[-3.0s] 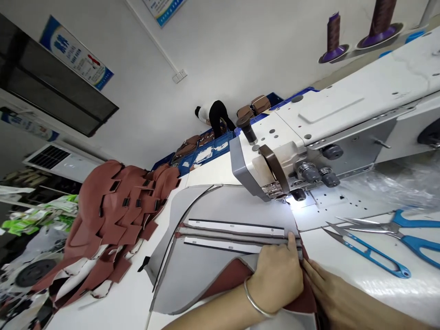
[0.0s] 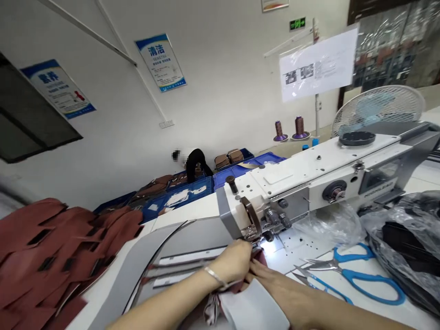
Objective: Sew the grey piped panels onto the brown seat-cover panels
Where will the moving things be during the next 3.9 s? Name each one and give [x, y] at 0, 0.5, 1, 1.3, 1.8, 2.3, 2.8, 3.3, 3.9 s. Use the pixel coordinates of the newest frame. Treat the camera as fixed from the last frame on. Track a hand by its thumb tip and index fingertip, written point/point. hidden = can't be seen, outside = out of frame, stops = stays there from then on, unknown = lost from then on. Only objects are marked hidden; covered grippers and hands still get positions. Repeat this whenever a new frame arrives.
grey and brown seat-cover panel assembly: [196, 266] [199, 300] [199, 295] [202, 295] [200, 298] [201, 292] [201, 294] [202, 290] [205, 287]
left hand: [249, 269]/[251, 270] [260, 289]/[262, 274] [262, 273]/[263, 258] [261, 270]/[261, 267] [262, 269]/[263, 263] [262, 266]/[265, 268] [266, 275]/[267, 278] [264, 269]/[267, 269] [274, 300]/[278, 278]
right hand: outside/[241, 285] outside [280, 321]/[264, 313] [278, 319]/[263, 317] [275, 308]/[263, 309] [277, 304]/[269, 308] unknown

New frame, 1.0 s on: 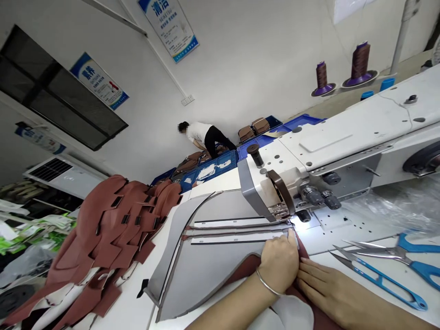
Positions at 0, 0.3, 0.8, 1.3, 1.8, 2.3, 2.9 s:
left hand: [290, 246]/[291, 232] [289, 243]/[289, 240] [290, 242]/[291, 236] [290, 238]/[293, 240] [294, 248]/[296, 251] [292, 242]/[296, 243] [303, 274]/[310, 254]
right hand: [311, 296]/[292, 283] [308, 292]/[290, 285] [304, 281]/[291, 278] [307, 278]/[298, 278] unknown

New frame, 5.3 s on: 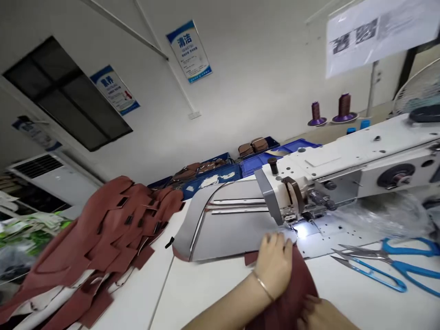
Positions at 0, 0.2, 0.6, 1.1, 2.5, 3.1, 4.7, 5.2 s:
grey and brown seat-cover panel assembly: [244, 240] [244, 238] [245, 238] [241, 250] [241, 265] [245, 278] hidden [255, 291]
left hand: [284, 253]/[286, 241] [285, 236]/[287, 233] [292, 242]/[290, 241] [299, 242]/[297, 246] [301, 249]/[298, 243] [306, 293]/[299, 258] unknown
right hand: [294, 316]/[302, 328] [306, 278]/[291, 268] [310, 267]/[299, 264] [308, 268]/[296, 257] [301, 264]/[294, 252] [318, 311]/[306, 290] unknown

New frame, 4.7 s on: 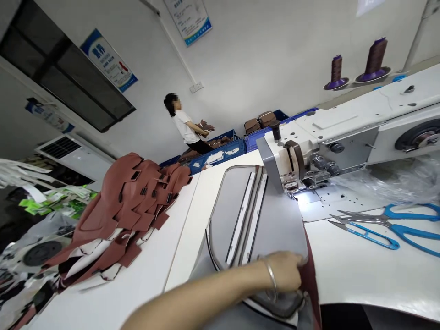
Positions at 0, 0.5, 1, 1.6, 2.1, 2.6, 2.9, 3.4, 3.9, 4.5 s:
grey and brown seat-cover panel assembly: hidden [252, 245] [253, 238] [253, 224] [250, 213] [253, 215] [252, 227] [252, 221] [247, 210] [247, 210]

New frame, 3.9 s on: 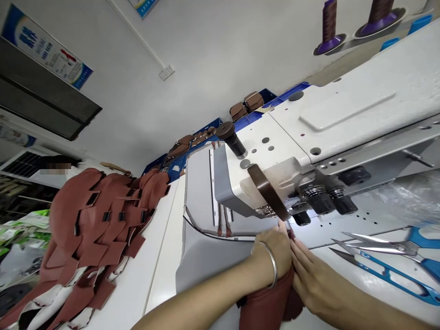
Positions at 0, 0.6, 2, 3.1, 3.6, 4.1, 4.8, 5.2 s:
grey and brown seat-cover panel assembly: [225, 243] [225, 246] [222, 242] [221, 238] [222, 238] [219, 236] [219, 233] [219, 232]
left hand: [286, 247]/[285, 237] [285, 271]/[286, 235] [288, 248]/[284, 231] [282, 224]/[284, 228] [279, 226]/[283, 224] [278, 225]/[276, 231] [282, 231]/[281, 230] [286, 230]/[284, 233]
right hand: [292, 281]/[282, 262] [298, 299]/[285, 276] [285, 286]/[278, 271] [287, 279]/[277, 259] [288, 276]/[281, 257] [287, 278]/[279, 257] [286, 270]/[277, 253] [286, 268]/[274, 252]

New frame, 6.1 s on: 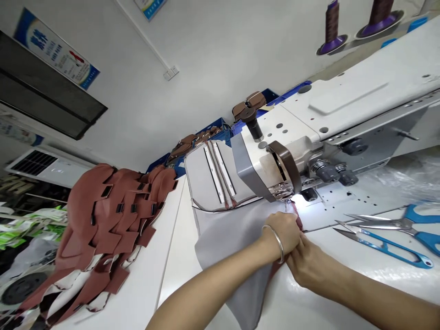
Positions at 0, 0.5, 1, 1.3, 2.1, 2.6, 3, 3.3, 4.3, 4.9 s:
left hand: [294, 224]/[296, 230] [296, 223]/[296, 227] [292, 233]/[297, 221] [292, 235]/[294, 226] [290, 222]/[291, 216] [289, 220]/[290, 216] [290, 226]/[291, 219] [290, 219]/[291, 217] [292, 211]/[292, 212] [291, 220]/[290, 220]
right hand: [293, 257]/[282, 249] [295, 257]/[283, 248] [291, 251]/[283, 240] [295, 250]/[285, 239] [293, 239]/[282, 230] [295, 247]/[286, 238] [297, 247]/[289, 239] [298, 242]/[287, 229] [298, 237]/[287, 224] [298, 237]/[289, 228]

